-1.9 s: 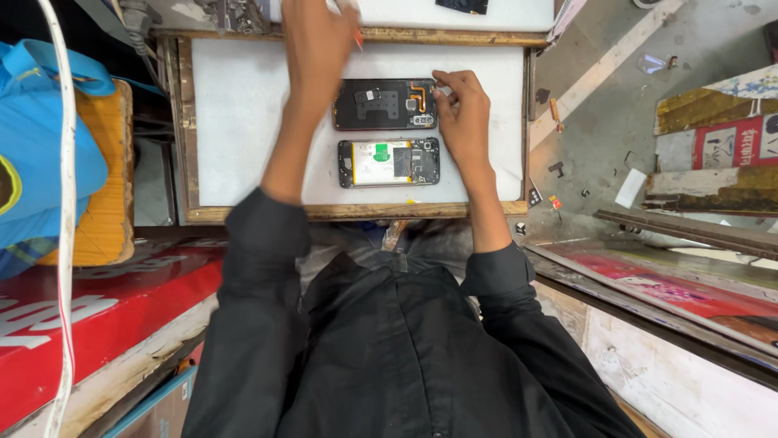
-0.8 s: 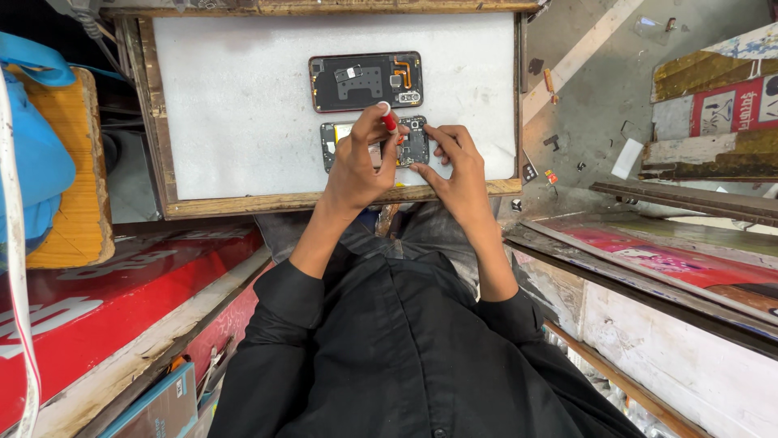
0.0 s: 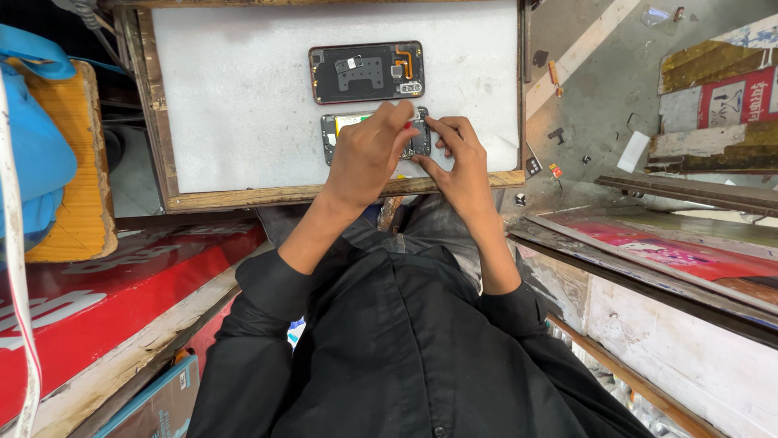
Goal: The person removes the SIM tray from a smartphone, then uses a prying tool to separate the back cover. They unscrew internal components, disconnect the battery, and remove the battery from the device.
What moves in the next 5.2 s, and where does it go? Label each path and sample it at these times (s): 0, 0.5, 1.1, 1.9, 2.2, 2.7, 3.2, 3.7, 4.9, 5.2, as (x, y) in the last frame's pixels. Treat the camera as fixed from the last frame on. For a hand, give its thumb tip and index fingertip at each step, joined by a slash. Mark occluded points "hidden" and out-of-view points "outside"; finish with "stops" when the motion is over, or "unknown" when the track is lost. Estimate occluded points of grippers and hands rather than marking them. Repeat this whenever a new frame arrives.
red precision screwdriver: (407, 124) (415, 125) (409, 122) (403, 124) (400, 125) (399, 116) (396, 117) (388, 117) (413, 128) (414, 118)
left hand: (416, 135)/(412, 103) (416, 134)/(410, 103) (417, 133)/(411, 99) (412, 133)/(403, 100) (411, 130)/(401, 94) (411, 126)/(396, 95) (411, 130)/(397, 97) (399, 129)/(379, 99) (418, 141)/(407, 114) (417, 129)/(405, 102)
right hand: (415, 161)/(427, 119) (415, 161)/(428, 118) (416, 161)/(427, 118) (414, 148)/(412, 128) (413, 149)/(412, 128) (411, 150)/(412, 129) (411, 150)/(411, 129) (404, 149)/(405, 127) (441, 146)/(440, 133) (441, 146)/(438, 133)

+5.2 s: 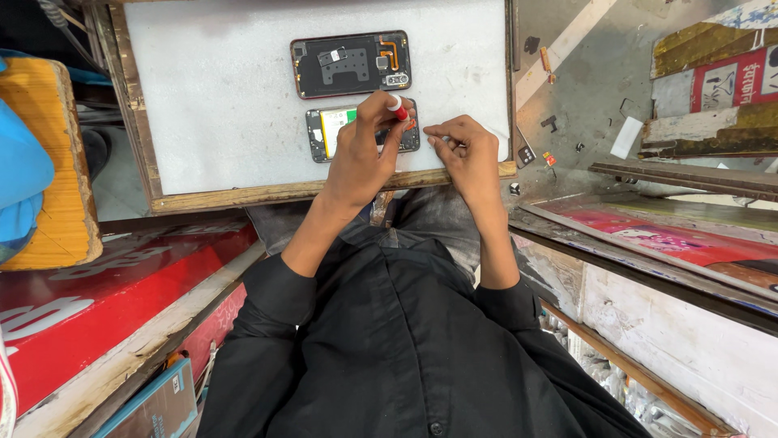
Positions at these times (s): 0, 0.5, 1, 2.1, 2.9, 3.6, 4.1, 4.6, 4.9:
red precision screwdriver: (401, 113) (409, 118) (430, 131) (422, 129) (423, 126) (417, 125) (425, 119) stops
left hand: (405, 124)/(391, 97) (414, 131)/(404, 103) (424, 141)/(432, 115) (426, 134)/(424, 108) (433, 135)/(427, 105) (432, 133)/(423, 104) stops

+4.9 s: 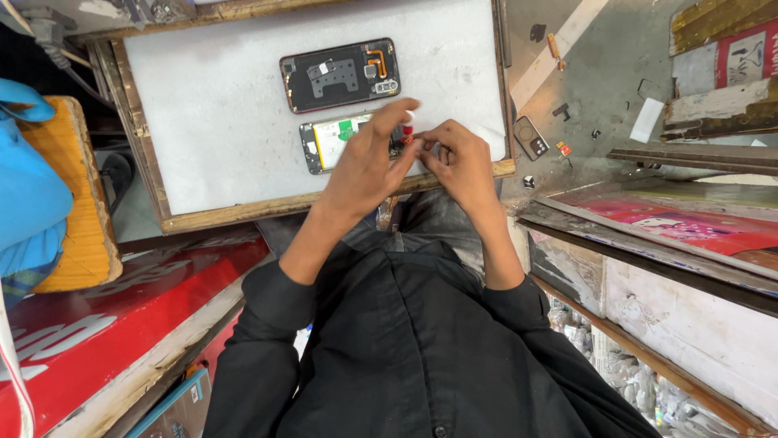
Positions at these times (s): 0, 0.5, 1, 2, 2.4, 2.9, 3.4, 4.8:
red precision screwdriver: (408, 129) (386, 103) (392, 101) (413, 104) (406, 104) (408, 109) (402, 106) (426, 104)
left hand: (416, 143)/(403, 110) (399, 117)/(376, 96) (399, 119)/(383, 92) (420, 120)/(410, 88) (421, 122)/(407, 92) (418, 122)/(410, 91) (414, 124)/(408, 87) (375, 151)/(358, 121)
right hand: (420, 155)/(420, 136) (417, 156)/(417, 135) (417, 157)/(416, 136) (420, 156)/(419, 136) (420, 156)/(421, 138) (421, 160)/(420, 139) (419, 157)/(420, 139) (449, 126)/(461, 115)

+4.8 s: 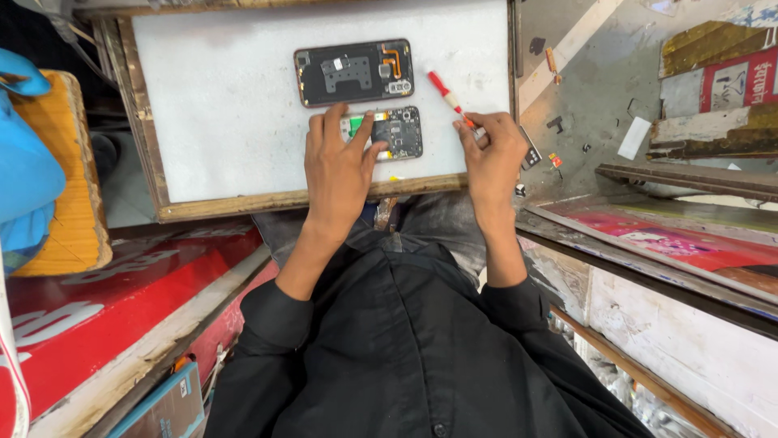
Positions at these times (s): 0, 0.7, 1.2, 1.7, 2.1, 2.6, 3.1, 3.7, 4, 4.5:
black motherboard cover plate: (401, 131) (403, 131) (400, 127) (359, 83) (352, 69) stops
left hand: (385, 146)/(370, 114) (375, 119)/(376, 120) (378, 116)/(375, 121) (323, 107)/(328, 107) (313, 128)/(319, 123) (374, 153)/(390, 135) (384, 150)/(399, 136) (392, 152)/(401, 130) (389, 153)/(400, 130) (340, 129)/(339, 111)
right hand: (458, 125)/(471, 115) (426, 143)/(431, 126) (419, 136)/(420, 131) (387, 87)/(386, 89) (380, 73)/(379, 72) (427, 125)/(428, 111) (410, 165)/(420, 110) (412, 164)/(421, 109) (411, 165)/(421, 109) (407, 168)/(422, 101)

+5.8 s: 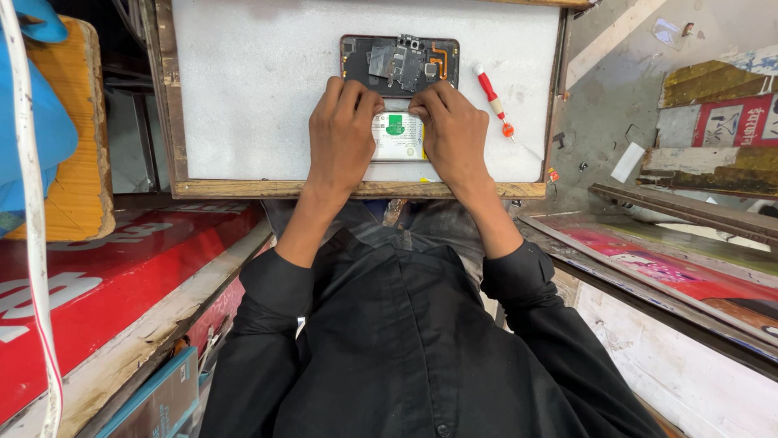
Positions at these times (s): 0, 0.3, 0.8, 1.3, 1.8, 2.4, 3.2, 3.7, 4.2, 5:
left hand: (377, 105)/(376, 105) (369, 111)/(374, 107) (386, 136)/(391, 129) (383, 133)/(386, 129) (387, 119)/(388, 113) (391, 119)/(394, 109) (378, 113)/(387, 98) (381, 106)/(387, 95) (378, 128)/(374, 104) (384, 125)/(396, 113)
right hand: (414, 104)/(418, 105) (417, 102)/(419, 105) (412, 104)/(415, 104) (412, 103)/(416, 103) (412, 103)/(416, 103) (409, 102)/(416, 101) (408, 103)/(412, 100) (419, 101)/(418, 96) (427, 121)/(428, 105) (439, 117)/(437, 107)

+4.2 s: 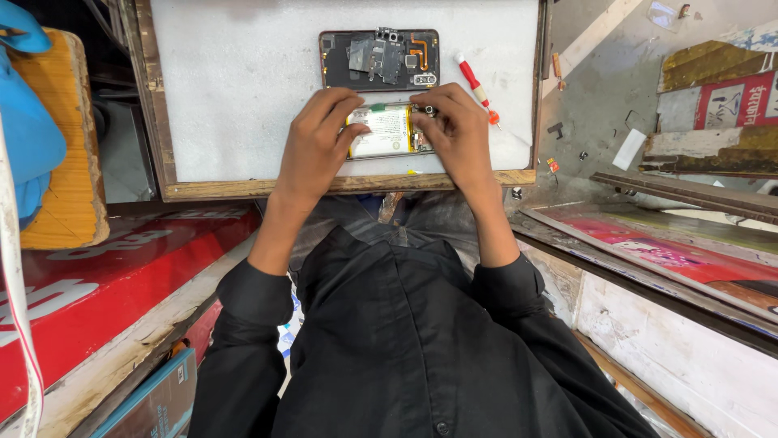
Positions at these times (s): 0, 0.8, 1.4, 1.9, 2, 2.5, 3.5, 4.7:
left hand: (366, 124)/(360, 100) (372, 122)/(383, 109) (412, 115)/(413, 106) (406, 110)/(412, 101) (406, 108)/(412, 100) (407, 108)/(411, 105) (405, 100)/(412, 97) (396, 104)/(407, 92)
right hand: (415, 116)/(416, 99) (427, 111)/(425, 101) (438, 121)/(440, 108) (437, 121)/(439, 109) (437, 122)/(437, 109) (435, 123)/(435, 109) (436, 123)/(434, 111) (429, 125)/(432, 108)

